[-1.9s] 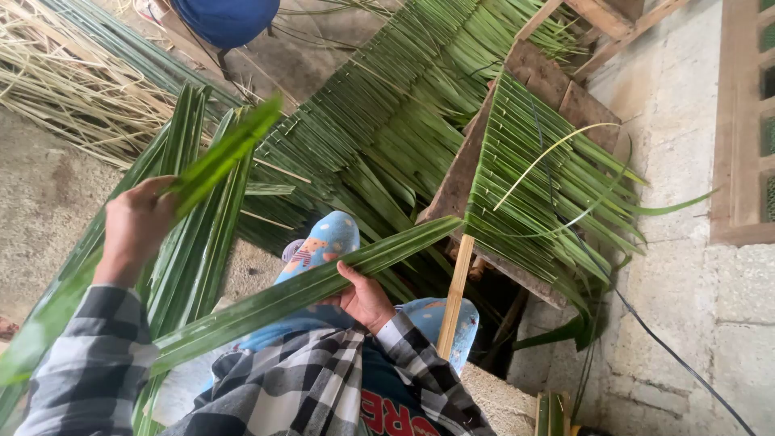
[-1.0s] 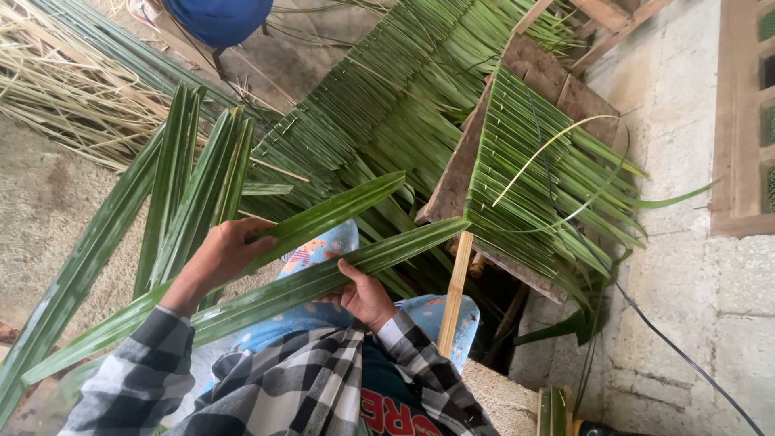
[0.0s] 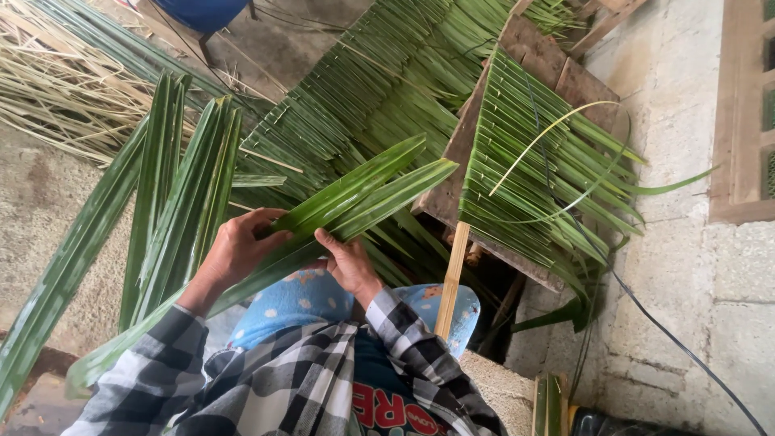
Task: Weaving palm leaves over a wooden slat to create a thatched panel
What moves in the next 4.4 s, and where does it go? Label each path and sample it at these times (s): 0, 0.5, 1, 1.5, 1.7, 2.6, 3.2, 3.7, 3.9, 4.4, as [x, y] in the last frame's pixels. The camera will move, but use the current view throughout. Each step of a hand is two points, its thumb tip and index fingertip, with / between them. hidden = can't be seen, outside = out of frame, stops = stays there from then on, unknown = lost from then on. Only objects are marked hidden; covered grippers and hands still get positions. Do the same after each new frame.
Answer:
green palm leaf: [303, 252] [307, 249] [306, 252] [306, 254] [313, 253] [272, 292] [287, 300] [276, 293] [278, 283] [282, 280]
green palm leaf: [291, 225] [295, 224] [300, 226] [299, 233] [304, 235] [272, 276] [284, 284] [276, 277] [278, 268] [282, 264]
long dark green palm leaf: [70, 254] [70, 254] [70, 254] [70, 254] [70, 254] [70, 254] [88, 243] [111, 217] [82, 259] [82, 259]
left hand: [292, 240]/[288, 214] [293, 238]/[292, 210] [295, 243]/[292, 215] [297, 250]/[294, 221] [303, 254]/[298, 223] [217, 201]/[196, 178] [92, 262]/[64, 257] [128, 227]/[112, 254] [168, 209]/[147, 229] [256, 243]/[237, 203]
right hand: [318, 230]/[319, 223] [323, 226]/[322, 227] [320, 225]/[320, 229] [328, 220]/[332, 221] [331, 221]/[343, 219] [410, 228]/[409, 221] [385, 240]/[383, 234] [409, 236]/[406, 231] [408, 239]/[404, 237] [407, 242]/[402, 240]

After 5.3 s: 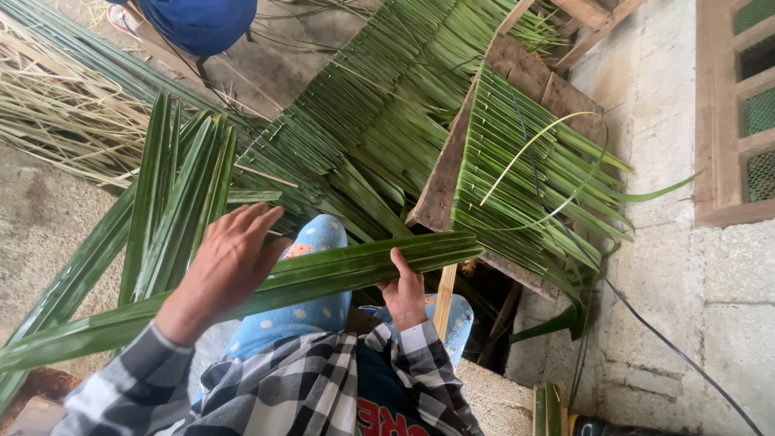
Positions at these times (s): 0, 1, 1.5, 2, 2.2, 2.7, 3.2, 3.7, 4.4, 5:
green palm leaf: [285, 287] [368, 203] [373, 215] [375, 222] [372, 223] [370, 214] [375, 220] [370, 223] [360, 230] [481, 276]
green palm leaf: [285, 270] [372, 192] [379, 205] [382, 213] [379, 213] [377, 205] [382, 211] [376, 215] [364, 222] [482, 270]
left hand: [287, 241]/[283, 205] [438, 241]/[450, 219] [437, 249]/[449, 224] [436, 252]/[452, 230] [435, 250]/[454, 232] [440, 248]/[461, 237] [443, 252]/[461, 239] [441, 243]/[452, 234] [442, 244]/[428, 246] [455, 250]/[445, 256]
right hand: [394, 247]/[397, 253] [493, 238]/[482, 246] [482, 241]/[474, 249] [481, 244]/[478, 249] [480, 243]/[478, 247] [484, 251]/[471, 257] [469, 239]/[467, 247] [463, 244]/[465, 251] [457, 248]/[457, 262] [451, 254]/[448, 268]

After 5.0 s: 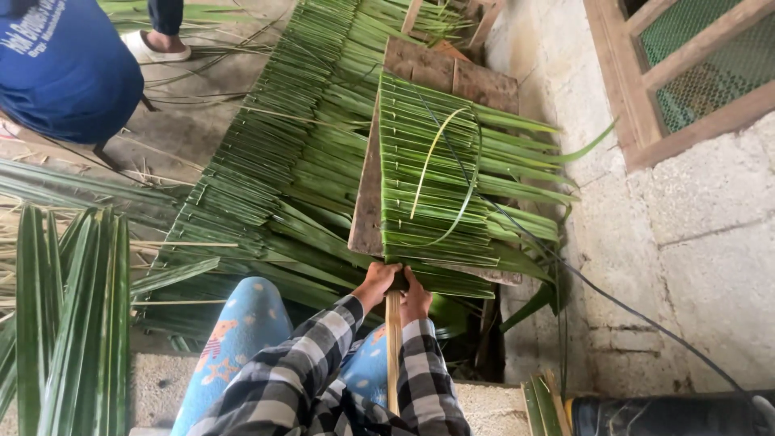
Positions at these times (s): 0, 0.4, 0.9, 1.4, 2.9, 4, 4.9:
green palm leaf: [442, 282] [454, 292] [451, 293] [449, 295] [449, 280] [452, 283] [446, 273]
left hand: [408, 265]/[402, 272] [406, 262]/[400, 264] [406, 266]/[397, 267] [406, 268]/[397, 269] [407, 254]/[399, 255] [406, 252]/[399, 247] [383, 252]/[390, 265]
right hand: [408, 268]/[411, 282] [419, 278]/[407, 309] [449, 272]/[437, 282] [450, 278]/[442, 289] [449, 261]/[444, 274] [453, 270]/[449, 287] [454, 260]/[455, 286]

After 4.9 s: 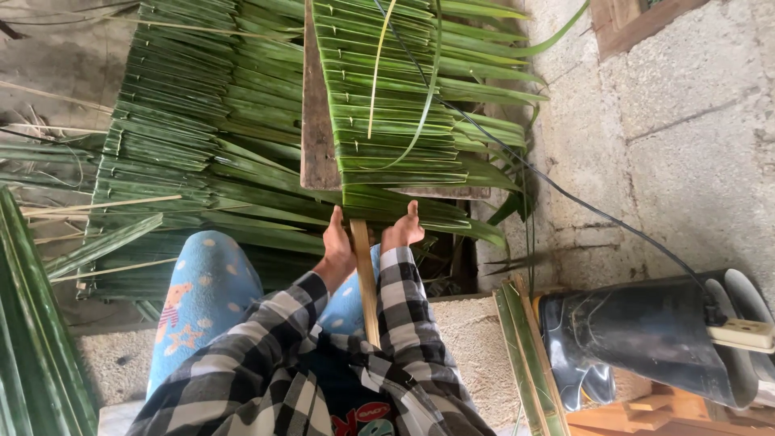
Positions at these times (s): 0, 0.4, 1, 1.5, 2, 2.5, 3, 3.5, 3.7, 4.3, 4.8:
green palm leaf: [412, 213] [407, 202] [411, 202] [410, 200] [407, 197] [411, 198] [415, 198] [411, 193] [413, 197] stops
green palm leaf: [412, 207] [407, 196] [411, 196] [411, 194] [408, 191] [412, 192] [415, 192] [411, 187] [413, 191] stops
thin pale stitching strip: [437, 48] [437, 48] [437, 48] [437, 48] [437, 48] [437, 48] outside [374, 24] [440, 26] [416, 100] [421, 70]
left hand: [341, 201]/[351, 213] [343, 217]/[356, 221] [343, 211]/[359, 219] [334, 206]/[334, 187] [355, 178]/[348, 192] [359, 180]/[348, 187] [371, 142]/[364, 137] [361, 105]/[360, 107] [361, 152]/[360, 157] [366, 177]/[362, 176] [366, 178]/[362, 182]
right hand: [419, 198]/[423, 224] [417, 185]/[420, 207] [418, 189]/[420, 213] [416, 188]/[416, 208] [413, 182]/[412, 203] [372, 181]/[370, 198] [375, 181]/[382, 206] [374, 210]/[374, 185] [373, 178]/[380, 200] [373, 175]/[383, 193] [374, 181]/[382, 202]

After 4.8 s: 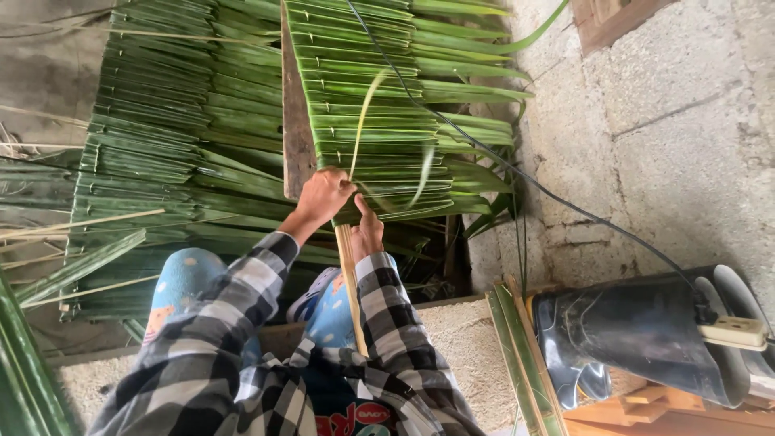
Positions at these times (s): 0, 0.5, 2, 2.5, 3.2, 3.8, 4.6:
thatch panel on wooden slat: [375, 115] [392, 111] [385, 118] [380, 115] [378, 111] [379, 113] [384, 112]
thin pale stitching strip: [394, 79] [439, 15] [424, 130] [414, 135] [383, 150] [353, 136] [351, 97]
left hand: [350, 186]/[346, 190] [339, 206]/[344, 197] [340, 213]/[348, 207] [351, 215]/[352, 213] [358, 205]/[355, 199] [330, 170]/[332, 173] [340, 93]/[335, 107]

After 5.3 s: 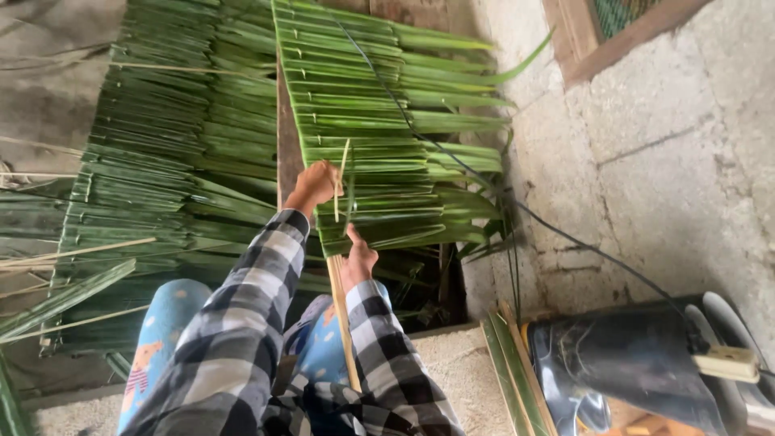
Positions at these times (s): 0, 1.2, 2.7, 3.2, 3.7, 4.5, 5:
thin pale stitching strip: [348, 145] [316, 160] stops
left hand: [344, 190]/[338, 184] [361, 269]/[369, 255] [193, 330]/[191, 313] outside outside outside outside
right hand: [345, 218]/[355, 235] [345, 243]/[367, 241] [361, 254]/[340, 266] [361, 262]/[356, 266] [373, 249]/[347, 258] [395, 256]/[385, 247] [388, 259]/[380, 251]

